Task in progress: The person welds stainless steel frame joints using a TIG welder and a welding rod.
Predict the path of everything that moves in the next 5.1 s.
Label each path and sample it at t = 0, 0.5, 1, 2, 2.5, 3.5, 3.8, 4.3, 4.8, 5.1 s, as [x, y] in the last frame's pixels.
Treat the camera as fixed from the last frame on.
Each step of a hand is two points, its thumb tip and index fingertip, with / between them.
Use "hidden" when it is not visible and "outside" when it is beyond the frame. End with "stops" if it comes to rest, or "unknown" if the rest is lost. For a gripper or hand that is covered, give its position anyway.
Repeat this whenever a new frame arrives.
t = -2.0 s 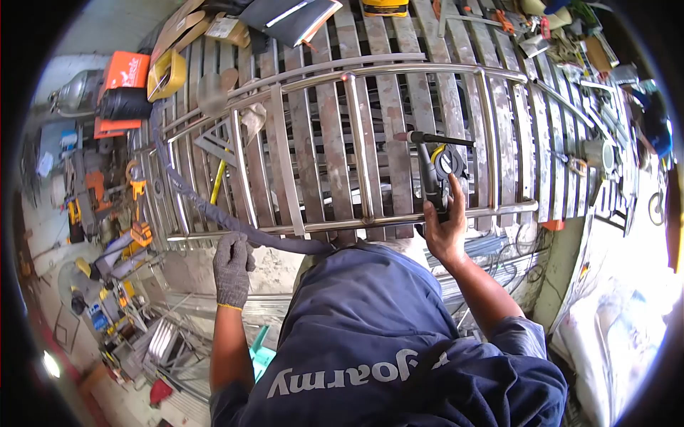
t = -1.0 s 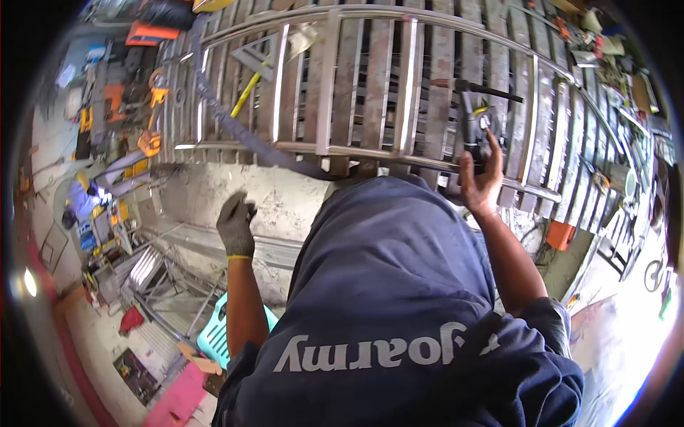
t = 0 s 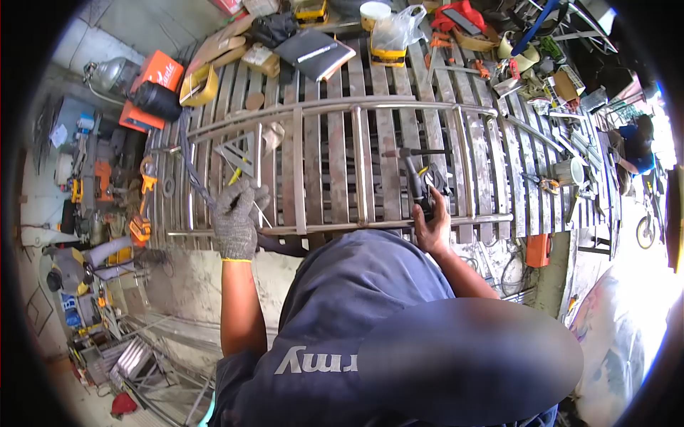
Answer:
black TIG welding torch: [415, 179] [420, 177] [418, 174] [412, 172] [429, 201] [368, 382] [355, 400] [339, 377] [306, 363] [192, 350]
thin metal welding rod: [254, 203] [236, 168] [222, 173] [196, 237] [202, 185] [199, 206] [191, 203] [166, 217] [160, 182] [160, 146]
left hand: [249, 191]/[247, 181] [244, 169]/[237, 152] [205, 177]/[218, 171] [195, 231]/[207, 227] [194, 182]/[204, 182] [201, 196]/[202, 199] [189, 197]/[196, 201] [158, 214]/[167, 213] [158, 180]/[164, 181] [157, 143]/[163, 145]
right hand: [418, 206]/[433, 186] [418, 205]/[435, 190] [418, 203]/[433, 188] [413, 201]/[428, 183] [416, 233]/[440, 214] [359, 381]/[376, 392] [342, 397]/[359, 408] [327, 378]/[344, 383] [294, 369]/[316, 370] [183, 369]/[188, 376]

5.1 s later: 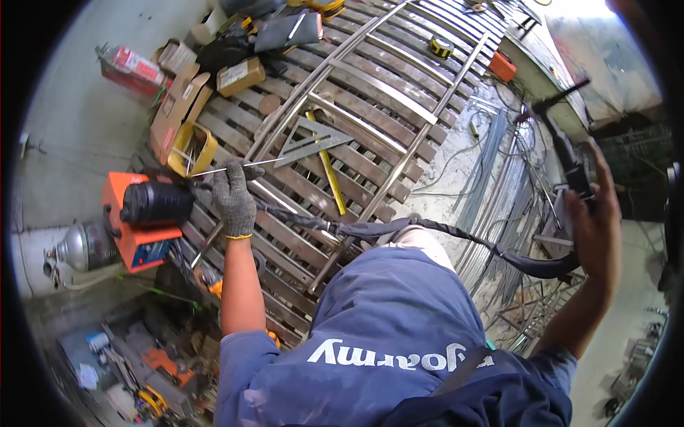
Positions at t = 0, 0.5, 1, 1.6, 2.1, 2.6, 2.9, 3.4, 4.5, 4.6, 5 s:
black TIG welding torch: [563, 149] hidden [368, 38] [352, 82] [346, 85] [346, 87] [345, 82] [398, 81] [369, 73] [363, 86] [359, 108]
thin metal welding rod: [239, 165] [275, 139] [273, 117] [271, 97] [270, 92] [268, 89] [276, 89] hidden [273, 93] [275, 92] [282, 87]
left hand: [233, 162]/[242, 162] [260, 139]/[269, 142] [258, 107]/[264, 108] [256, 94]/[262, 95] [258, 92]/[265, 94] [261, 86]/[268, 88] [263, 89]/[270, 90] [266, 91]/[266, 89] [262, 87]/[269, 90] [263, 87]/[269, 89] [273, 81]/[275, 84]

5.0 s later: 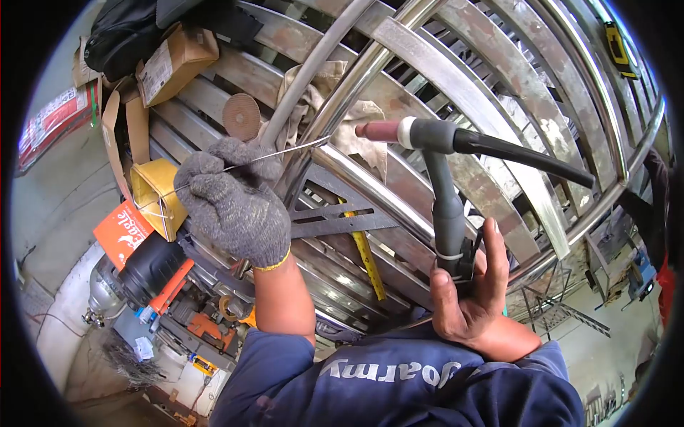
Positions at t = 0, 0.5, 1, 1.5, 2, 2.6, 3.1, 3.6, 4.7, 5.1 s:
black TIG welding torch: [447, 205] [443, 204] [425, 207] [413, 207] [410, 207] stops
thin metal welding rod: [230, 169] [231, 197] [229, 177] [227, 175] [226, 177] [226, 180] [226, 181] [228, 178] [223, 182] [228, 190]
left hand: [196, 179]/[211, 158] [215, 206]/[218, 191] [189, 183]/[216, 166] [198, 181]/[209, 165] [212, 184]/[214, 165] [205, 183]/[220, 164] [215, 183]/[225, 163] [204, 183]/[230, 160] [206, 183]/[229, 156] [210, 195]/[220, 168]
right hand: [440, 272]/[493, 225] [428, 276]/[473, 231] [420, 274]/[463, 224] [413, 275]/[447, 225] [411, 272]/[447, 224] [411, 272]/[447, 226] [408, 269]/[437, 220] [412, 270]/[450, 222] stops

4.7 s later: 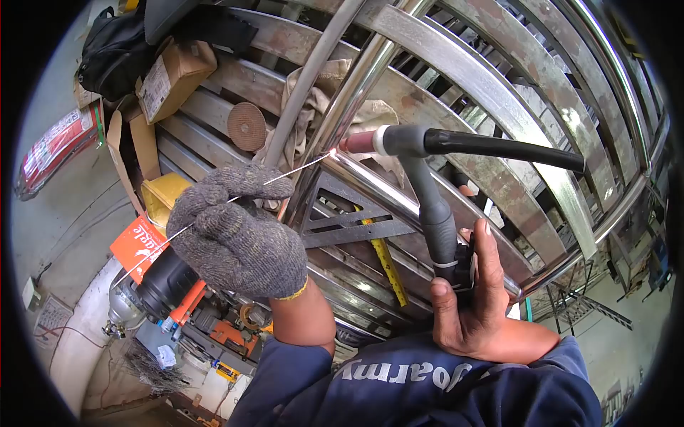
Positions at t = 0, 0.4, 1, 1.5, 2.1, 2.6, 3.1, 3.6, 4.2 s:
left hand: [201, 209]/[229, 174] [207, 222]/[219, 189] [217, 214]/[221, 191] [196, 224]/[225, 192] [205, 216]/[235, 176] [223, 210]/[225, 183] [221, 214]/[238, 180] [224, 212]/[231, 181] [228, 212]/[226, 180]
right hand: [434, 279]/[475, 230] [433, 280]/[470, 230] [429, 279]/[455, 232] [435, 280]/[481, 230] [435, 281]/[470, 227] [432, 280]/[459, 227] [433, 278]/[470, 225] [432, 280]/[467, 227] [432, 279]/[464, 228]

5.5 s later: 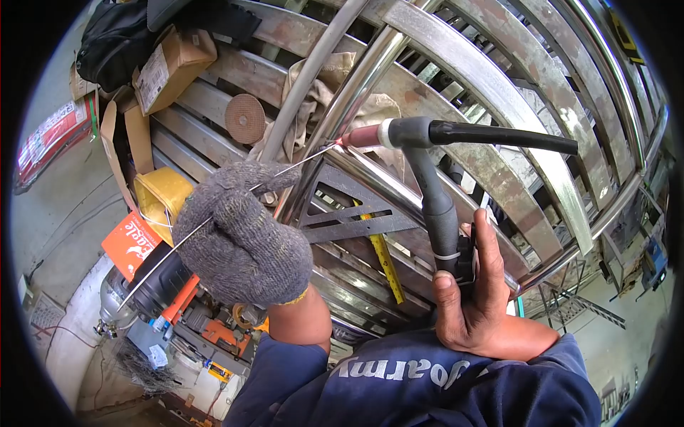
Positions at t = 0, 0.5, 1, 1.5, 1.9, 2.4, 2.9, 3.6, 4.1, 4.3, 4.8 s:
thin metal welding rod: [224, 209] [224, 211] [226, 212] [227, 214] [227, 214] [228, 211] [225, 218] [242, 202] [212, 220] [217, 213] [226, 214]
left hand: [217, 184]/[243, 172] [228, 185]/[255, 173] [219, 187]/[242, 174] [224, 197]/[242, 179] [223, 189]/[252, 176] [221, 190]/[258, 173] [230, 194]/[248, 179] [219, 186]/[242, 176] [227, 188]/[231, 181] [230, 187]/[225, 183] [224, 191]/[232, 192]
right hand: [435, 275]/[473, 222] [433, 273]/[466, 219] [436, 274]/[480, 220] [435, 273]/[471, 219] [437, 274]/[481, 223] [435, 274]/[474, 224] [432, 274]/[466, 223] [433, 279]/[478, 227] [439, 270]/[484, 223] [446, 270]/[494, 220] [432, 275]/[469, 223]

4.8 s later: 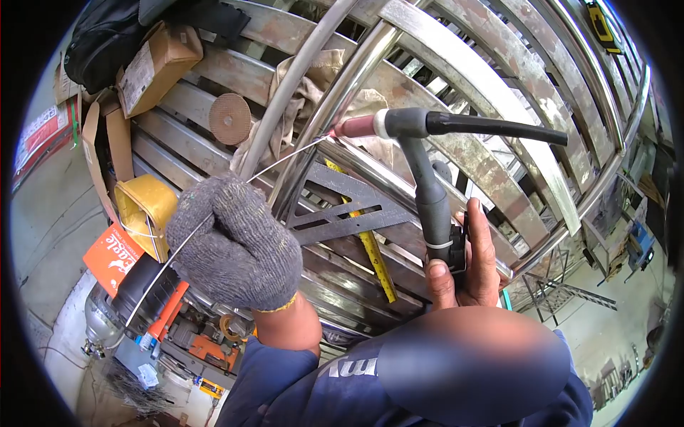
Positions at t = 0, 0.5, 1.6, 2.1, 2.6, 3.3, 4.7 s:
thin metal welding rod: [219, 207] [219, 207] [216, 204] [214, 200] [210, 192] [210, 191] [218, 210]
left hand: [218, 181]/[224, 185] [219, 184]/[224, 187] [219, 182]/[214, 185] [217, 180]/[210, 179] [214, 173]/[209, 176] [212, 165]/[211, 168] [221, 178]/[249, 174]

